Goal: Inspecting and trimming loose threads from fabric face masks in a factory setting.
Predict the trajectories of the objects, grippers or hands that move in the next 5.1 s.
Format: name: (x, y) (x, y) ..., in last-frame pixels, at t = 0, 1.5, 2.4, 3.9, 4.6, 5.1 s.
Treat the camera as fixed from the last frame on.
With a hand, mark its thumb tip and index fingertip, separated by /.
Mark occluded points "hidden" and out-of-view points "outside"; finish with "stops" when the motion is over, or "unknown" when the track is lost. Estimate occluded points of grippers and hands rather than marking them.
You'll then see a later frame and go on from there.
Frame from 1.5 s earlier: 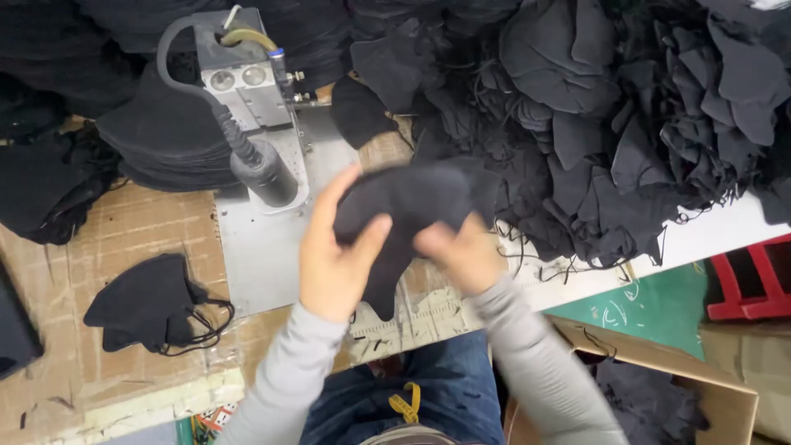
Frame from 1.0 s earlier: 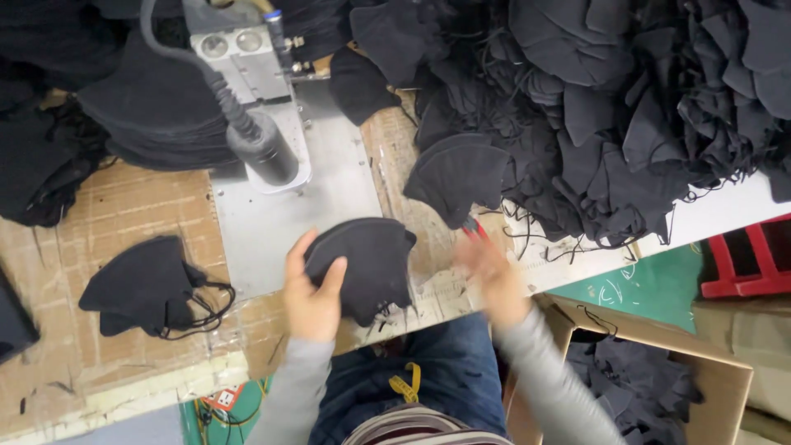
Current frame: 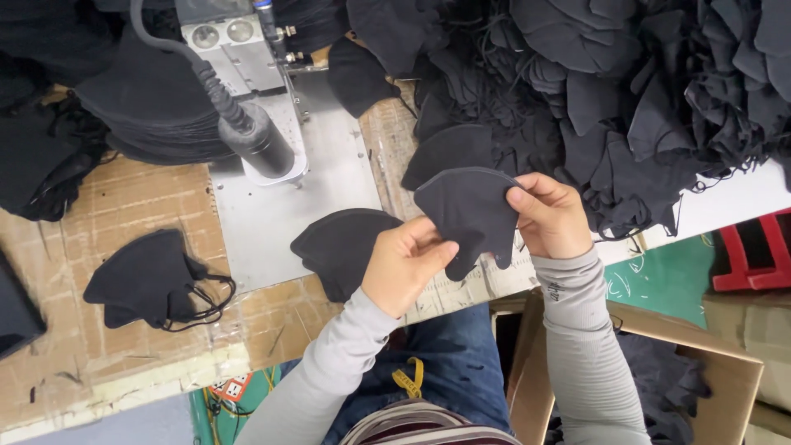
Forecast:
black fabric face mask: (470, 214) (357, 262) hidden hidden hidden hidden
black fabric face mask: (447, 151) (432, 185) (356, 257) (356, 257) (356, 257) hidden
black fabric face mask: hidden (556, 22) (551, 17) (442, 203) (427, 250) (349, 251)
left hand: (454, 248)/(462, 222) (337, 266)/(301, 213) (322, 269)/(285, 233) (397, 160)/(390, 136) (404, 243)/(396, 192) (327, 250)/(327, 220)
right hand: (516, 192)/(508, 187) (445, 181)/(443, 152) (582, 43)/(586, 39) (458, 204)/(459, 183) (441, 244)/(453, 236) (438, 276)/(433, 264)

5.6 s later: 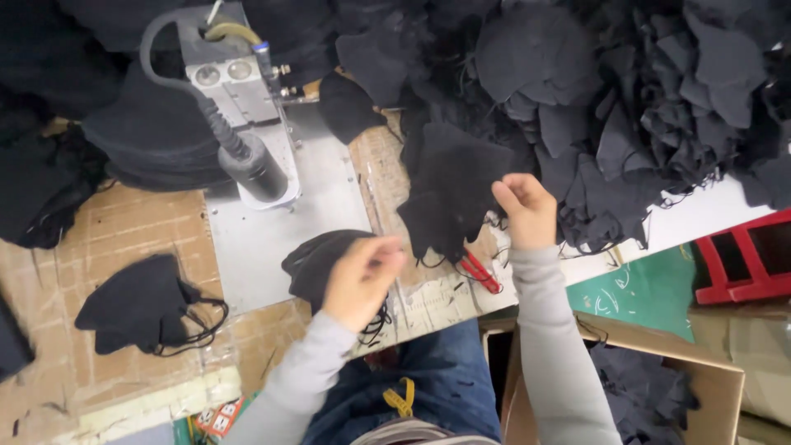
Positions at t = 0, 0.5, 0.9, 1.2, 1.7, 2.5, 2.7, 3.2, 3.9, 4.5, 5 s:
red-handled thread snips: (478, 272) (478, 272) (478, 272) (478, 272) (499, 279) (543, 295) (512, 310) (451, 325) (489, 328) (513, 297) (454, 310)
black fabric face mask: (460, 179) (434, 202) (438, 226) (506, 242) (441, 242) (425, 241) (429, 254) (447, 295) (415, 308) (422, 317) (402, 307)
left hand: (400, 257)/(394, 237) (410, 208)/(413, 196) (417, 226)/(419, 220) (427, 263)/(424, 233) (413, 256)/(414, 252) (404, 253)/(399, 263) (409, 261)/(409, 254) (428, 287)/(423, 291) (401, 285)/(404, 255) (402, 284)/(411, 259) (385, 280)/(386, 253)
right hand: (495, 191)/(499, 187) (494, 274)/(490, 256) (495, 281)/(496, 255) (497, 253)/(491, 233) (468, 283)/(471, 258) (553, 288)/(521, 277) (526, 317)/(491, 293) (452, 333)/(452, 301) (485, 334)/(482, 302) (500, 304)/(485, 285) (434, 321)/(423, 308)

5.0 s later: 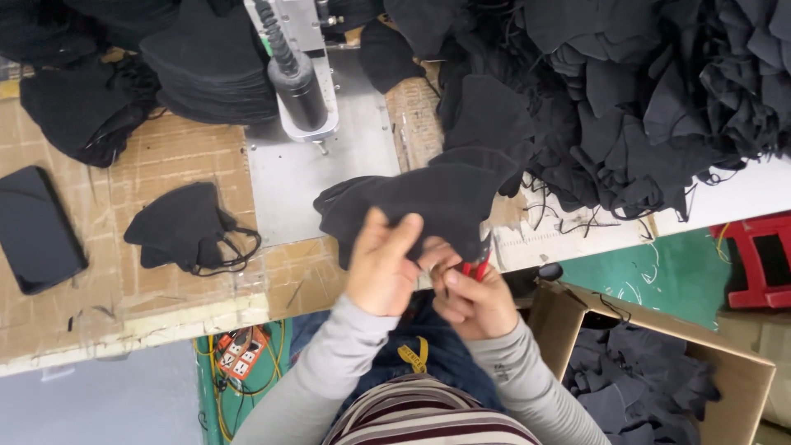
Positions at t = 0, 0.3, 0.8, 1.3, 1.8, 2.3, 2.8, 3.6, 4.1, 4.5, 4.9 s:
red-handled thread snips: (478, 262) (465, 286) (523, 176) (607, 167) (484, 268) (518, 272) (497, 275) (572, 119) (529, 161) (537, 206) (519, 213)
black fabric face mask: (435, 206) (391, 212) (355, 221) (355, 221) (355, 221) (355, 221) (355, 221) hidden hidden hidden hidden
black fabric face mask: (482, 164) (482, 164) (479, 180) (476, 196) (467, 199) (442, 210) (444, 216) (387, 217) (387, 217) (387, 217) hidden
black fabric face mask: hidden hidden hidden hidden hidden hidden (490, 139) (491, 142) (489, 168) (471, 226) (392, 216)
left hand: (414, 222)/(417, 197) (356, 230)/(352, 213) (358, 231)/(323, 186) (460, 211)/(460, 211) (457, 227)/(461, 217) (426, 221)/(431, 194) (426, 221)/(431, 202) (374, 209)/(337, 171) (368, 217)/(335, 169) (459, 227)/(418, 154) (368, 201)/(356, 166)
right hand: (457, 272)/(447, 260) (453, 300)/(457, 301) (507, 184)/(522, 169) (595, 177)/(577, 161) (478, 276)/(481, 245) (511, 287)/(512, 252) (493, 288)/(494, 252) (544, 127)/(551, 125) (515, 173)/(536, 148) (506, 220)/(508, 202) (499, 216)/(494, 204)

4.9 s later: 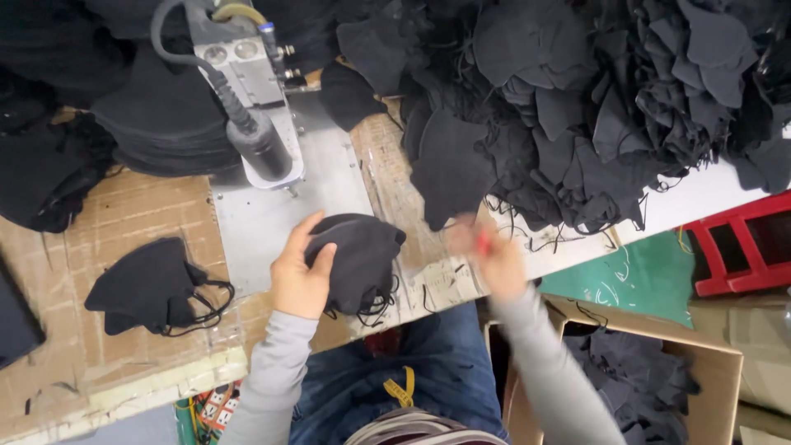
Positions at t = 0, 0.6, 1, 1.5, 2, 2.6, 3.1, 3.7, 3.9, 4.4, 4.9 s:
red-handled thread snips: (482, 240) (531, 177) (500, 204) (493, 163) (436, 307) (497, 91) (444, 229) (514, 99) (426, 181) (540, 238) (479, 175)
black fabric face mask: (451, 167) (474, 197) (375, 261) (366, 265) hidden hidden hidden hidden hidden hidden hidden
black fabric face mask: hidden (449, 145) (449, 145) (461, 177) (368, 261) (365, 271) (365, 271) hidden hidden hidden hidden
black fabric face mask: hidden hidden hidden (532, 42) (532, 42) (533, 38) (397, 234) (363, 252) stops
bunch of black fabric face masks: hidden hidden hidden hidden hidden hidden (538, 30) (521, 50) (454, 122) (392, 164) (392, 164)
left hand: (333, 244)/(317, 211) (349, 236)/(336, 209) (368, 253)/(348, 213) (346, 266)/(319, 218) (341, 252)/(323, 211) (332, 274)/(317, 228) (384, 244)/(384, 229) (342, 267)/(309, 230) (340, 264)/(338, 238) (350, 277)/(354, 251) (349, 276)/(349, 250)
right hand: (464, 244)/(458, 233) (513, 182)/(520, 193) (482, 206)/(486, 205) (484, 169)/(494, 159) (422, 319)/(415, 315) (496, 96)/(504, 82) (424, 230)/(418, 235) (532, 99)/(534, 99) (439, 192)/(448, 185) (517, 230)/(515, 229) (464, 187)/(472, 177)

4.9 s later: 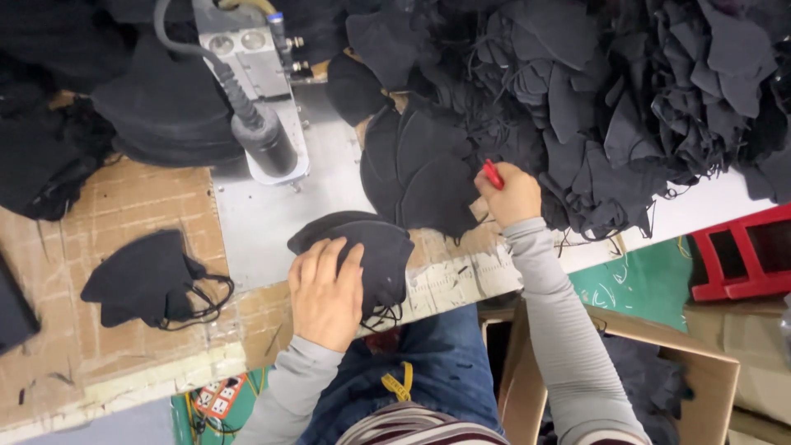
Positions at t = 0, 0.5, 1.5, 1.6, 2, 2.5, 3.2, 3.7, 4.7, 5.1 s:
red-handled thread snips: (491, 173) (497, 183) (454, 162) (439, 150) (530, 183) (449, 330) (488, 208) (437, 353) (468, 289) (450, 195)
black fabric face mask: (442, 195) (452, 191) (371, 256) (370, 253) (370, 253) hidden hidden hidden hidden hidden
black fabric face mask: hidden hidden (435, 169) (432, 175) (469, 176) (362, 263) (361, 258) hidden hidden hidden
black fabric face mask: hidden hidden hidden hidden hidden (434, 200) (437, 201) (397, 239) (325, 261) (166, 277)
left hand: (358, 272)/(358, 247) (387, 259)/(380, 228) (346, 254)/(331, 219) (348, 257)/(343, 233) (365, 266)/(359, 242) (328, 254)/(318, 229) (372, 252)/(365, 236) (364, 226)/(366, 213) (276, 259)/(269, 245) (144, 292)/(102, 277)
right hand: (475, 184)/(484, 174) (482, 182)/(493, 170) (446, 166)/(452, 142) (437, 163)/(450, 121) (501, 181)/(511, 185) (435, 354)/(431, 357) (464, 209)/(472, 196) (431, 338)/(422, 321) (441, 290)/(435, 274) (452, 193)/(448, 178)

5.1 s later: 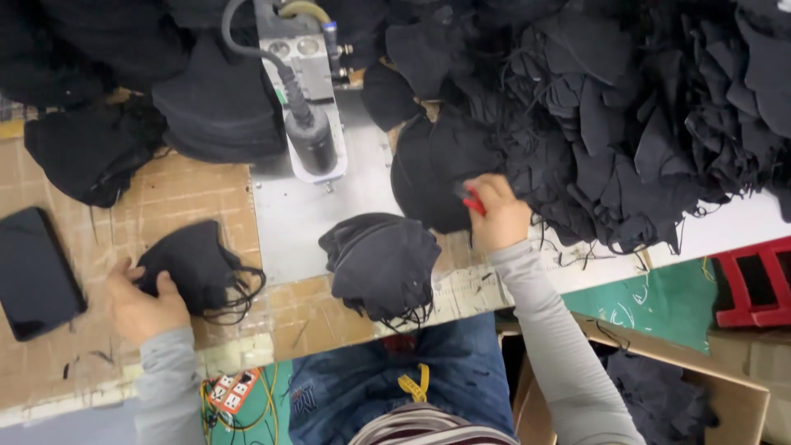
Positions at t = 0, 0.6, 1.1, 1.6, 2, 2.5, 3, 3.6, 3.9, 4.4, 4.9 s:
red-handled thread snips: (471, 200) (450, 181) (589, 139) (581, 195) (571, 219) (530, 300) (485, 307) (526, 317) (518, 313) (506, 327) (524, 281)
black fabric face mask: (189, 266) (173, 262) stops
black fabric face mask: (457, 161) (456, 150) (510, 143) (506, 206) (494, 238) (474, 237) (465, 243) (475, 248) (467, 246) (467, 255) (461, 311)
left hand: (168, 278)/(130, 261) (252, 267)/(239, 250) (331, 238)/(328, 220) (471, 227)/(473, 230) (471, 263)/(455, 264) (466, 251)/(463, 250) (468, 255)/(465, 260) (446, 254)/(450, 241) (437, 248)/(444, 238) (435, 260)/(443, 245) (427, 298)/(418, 288)
right hand: (473, 199)/(470, 184) (456, 182)/(460, 163) (555, 145)/(564, 144) (554, 196)/(563, 186) (544, 225)/(554, 216) (534, 317)/(515, 290) (475, 314)/(481, 282) (523, 329)/(527, 295) (511, 328)/(516, 291) (505, 337)/(507, 310) (493, 287)/(502, 279)

